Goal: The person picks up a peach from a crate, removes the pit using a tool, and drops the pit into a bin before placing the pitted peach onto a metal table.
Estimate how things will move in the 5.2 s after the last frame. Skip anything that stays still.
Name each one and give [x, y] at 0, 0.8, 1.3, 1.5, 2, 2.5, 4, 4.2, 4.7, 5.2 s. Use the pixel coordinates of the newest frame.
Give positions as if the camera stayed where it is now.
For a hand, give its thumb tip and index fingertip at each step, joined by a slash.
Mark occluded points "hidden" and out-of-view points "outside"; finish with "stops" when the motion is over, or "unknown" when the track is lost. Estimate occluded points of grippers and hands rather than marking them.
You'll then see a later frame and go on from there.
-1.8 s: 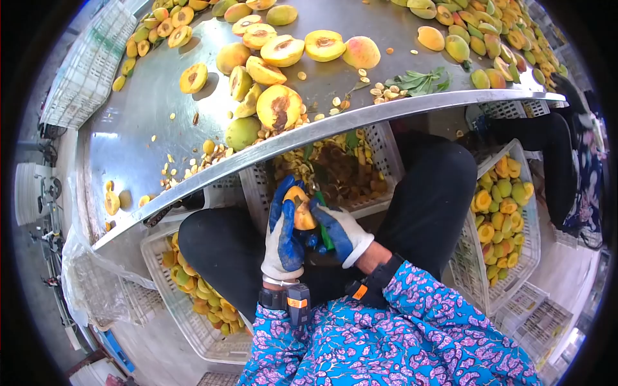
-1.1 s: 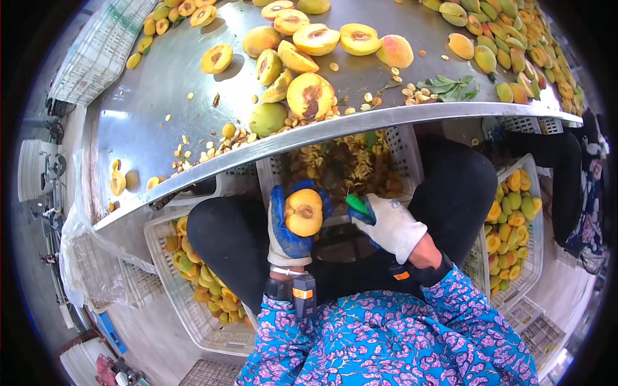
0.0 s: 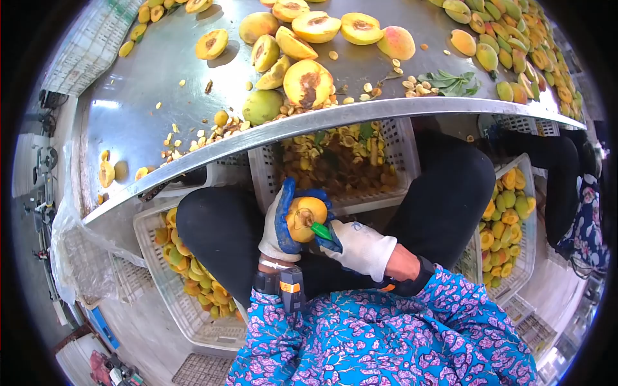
green-handled pitting tool: [321, 231] [322, 232] [326, 242] [322, 234] [309, 245] [297, 263] [322, 225] [318, 232] [327, 214] [345, 183]
orange peach half: [306, 218] [311, 218] [314, 227] [307, 219] [296, 234] [296, 236] [310, 202] [301, 206] [313, 196] [295, 190]
left hand: [279, 188]/[310, 185] [313, 205]/[320, 198] [320, 211]/[327, 207] [303, 203]/[317, 194] [292, 212]/[305, 207] [289, 209]/[297, 209] [284, 188]/[309, 163] [267, 197]/[301, 165] [300, 184]/[314, 167] [259, 179]/[288, 159]
right hand: [322, 247]/[331, 238] [315, 247]/[325, 263] [320, 254]/[327, 271] [319, 246]/[323, 267] [318, 249]/[317, 278] [315, 260]/[310, 285] [335, 224]/[314, 246] [328, 230]/[310, 257] [336, 219]/[326, 234] [342, 193]/[351, 190]

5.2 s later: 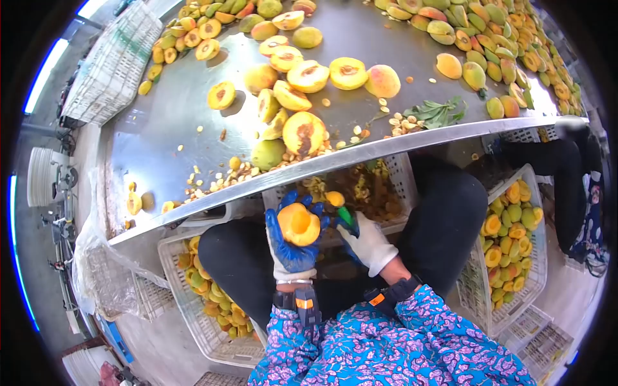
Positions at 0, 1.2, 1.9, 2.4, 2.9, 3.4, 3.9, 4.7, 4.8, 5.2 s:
green-handled pitting tool: [345, 215] [366, 220] [308, 259] [311, 258] [307, 260] [308, 258] [310, 255] [305, 263] [307, 264] [321, 261]
green-skinned peach half: [267, 153] [243, 143] [285, 240] [286, 245] [293, 244] [294, 243] [298, 243] [303, 251] [305, 249] [315, 249]
left hand: [268, 216]/[292, 198] [251, 152]/[237, 135] [254, 227]/[282, 213] [257, 238]/[275, 220] [263, 225]/[288, 227] [268, 224]/[293, 224] [274, 220]/[293, 229] [279, 221]/[305, 236] [286, 220]/[309, 236] [303, 215]/[321, 236]
right hand: [342, 225]/[351, 222] [363, 232]/[375, 228] [309, 276]/[324, 263] [310, 276]/[325, 263] [305, 277]/[308, 267] [307, 270]/[318, 262] [314, 266]/[325, 255] [311, 271]/[304, 290] [312, 272]/[308, 291] [330, 266]/[323, 286]

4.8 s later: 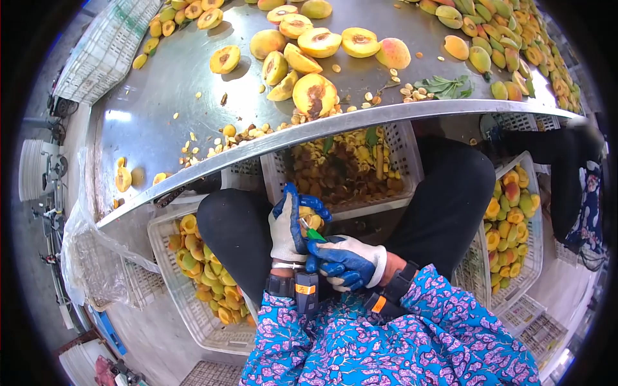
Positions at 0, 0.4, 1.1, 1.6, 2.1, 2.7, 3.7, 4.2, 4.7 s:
green-handled pitting tool: [314, 235] [329, 233] [356, 196] [351, 203] [352, 201] [312, 236] [318, 237] [320, 241] [353, 187]
green-skinned peach half: [310, 220] [323, 220] [205, 238] hidden hidden hidden hidden hidden hidden
yellow peach half: [225, 60] [225, 60] [225, 60] [225, 58] [187, 107] [295, 215] [304, 224] [305, 230] hidden
left hand: [291, 187]/[315, 205] [309, 182]/[329, 205] [185, 219]/[185, 203] [210, 63]/[190, 57] [179, 96]/[200, 84] [260, 196]/[292, 187] [290, 191]/[312, 203] [296, 194]/[316, 211] [306, 168]/[306, 176]
right hand: [319, 245]/[315, 266] [338, 238]/[331, 259] [352, 208]/[360, 208] [348, 213]/[357, 211] [347, 210]/[353, 204] [311, 255]/[328, 243] [323, 244]/[317, 268] [330, 244]/[321, 271] [352, 199]/[349, 208]

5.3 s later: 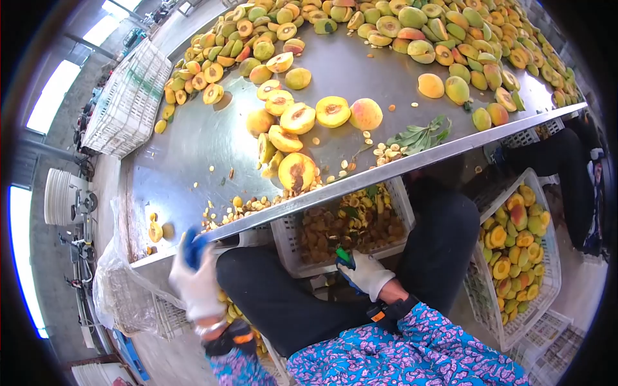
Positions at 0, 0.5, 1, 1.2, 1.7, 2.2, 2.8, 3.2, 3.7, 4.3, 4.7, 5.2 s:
green-handled pitting tool: [343, 256] [345, 251] [338, 251] [313, 275] [312, 279] [312, 289] [313, 284] [315, 286] [321, 288] [350, 236] [348, 252] [348, 250]
large peach half with brown blemish: [296, 172] [281, 168] [277, 261] [288, 264] [293, 268] [303, 273] [302, 271] [309, 275] [315, 277] [290, 262] hidden hidden
small yellow-green peach half: [273, 164] [273, 164] [273, 164] [273, 164] [273, 164] [273, 164] [273, 164] [273, 164] [273, 164] [273, 164] [273, 164] [276, 206]
left hand: [212, 248]/[193, 234] [288, 172]/[273, 158] [247, 253]/[273, 237] [260, 255]/[285, 242] [270, 257]/[291, 244] [290, 258]/[307, 258] [287, 252]/[304, 253] [301, 254]/[316, 261] [312, 254]/[326, 264] [265, 246]/[286, 240] [184, 276]/[175, 269] unknown
right hand: [340, 266]/[351, 263] [343, 262]/[353, 259] [331, 272]/[338, 265] [314, 293]/[325, 281] [311, 295]/[324, 284] [311, 304]/[312, 297] [311, 298]/[314, 289] [320, 292]/[316, 310] [330, 291]/[323, 312] [346, 247]/[356, 243] [344, 261]/[354, 256] unknown

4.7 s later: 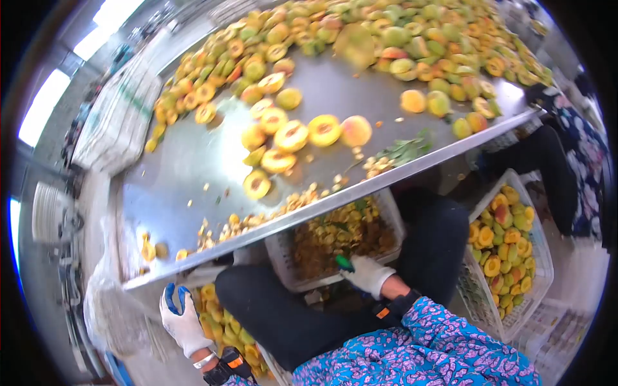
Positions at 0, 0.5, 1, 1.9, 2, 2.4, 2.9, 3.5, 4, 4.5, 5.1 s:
green-handled pitting tool: [344, 262] [345, 260] [346, 258] [316, 296] [317, 299] [311, 299] [318, 297] [324, 286] [344, 259] [349, 256] [353, 260]
small yellow-green peach half: [257, 184] [267, 221] [279, 262] [304, 284] [305, 285] [308, 288] [309, 288] [314, 275] [254, 289] hidden hidden
large orange peach half: [278, 161] [278, 161] [278, 161] [278, 161] [278, 161] [278, 161] [278, 161] [278, 161] [278, 161] [278, 161] [265, 169]

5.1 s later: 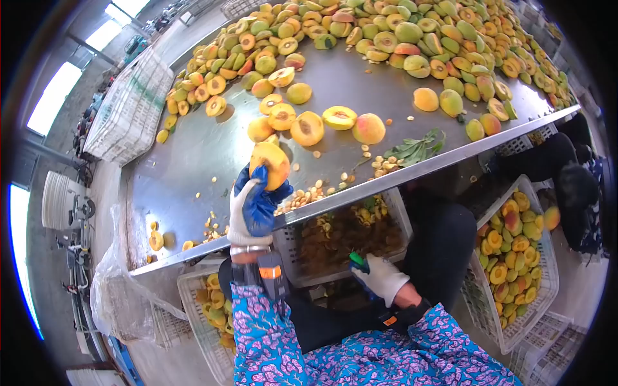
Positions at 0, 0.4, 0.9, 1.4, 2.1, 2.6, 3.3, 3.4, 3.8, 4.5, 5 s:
green-handled pitting tool: [356, 260] [345, 258] [315, 291] [316, 292] [309, 293] [343, 251] [347, 252] [346, 251] [342, 256] [338, 256] [308, 288]
large orange peach half: [269, 165] [284, 269] [301, 276] [307, 278] [310, 276] [301, 256] [296, 259] [239, 274] hidden hidden hidden
yellow-green peach half: [266, 149] [266, 149] [266, 149] [266, 149] [266, 149] [266, 149] [266, 149] [266, 149] [266, 149] [261, 252] [290, 276]
left hand: [255, 173]/[262, 159] [253, 263]/[274, 246] [276, 264]/[297, 257] [290, 261]/[306, 262] [289, 257]/[313, 259] [291, 250]/[292, 239] [284, 250]/[276, 238] [229, 267]/[219, 255] [209, 182]/[208, 175] [252, 242]/[262, 226] [263, 263]/[287, 254]
right hand: [354, 270]/[365, 268] [340, 274]/[345, 278] [314, 307]/[328, 296] [313, 305]/[317, 300] [319, 293]/[314, 313] [341, 263]/[349, 261] [342, 263]/[348, 260] [342, 262]/[349, 261] [338, 266]/[347, 266] [337, 269]/[342, 261] [308, 304]/[319, 295]

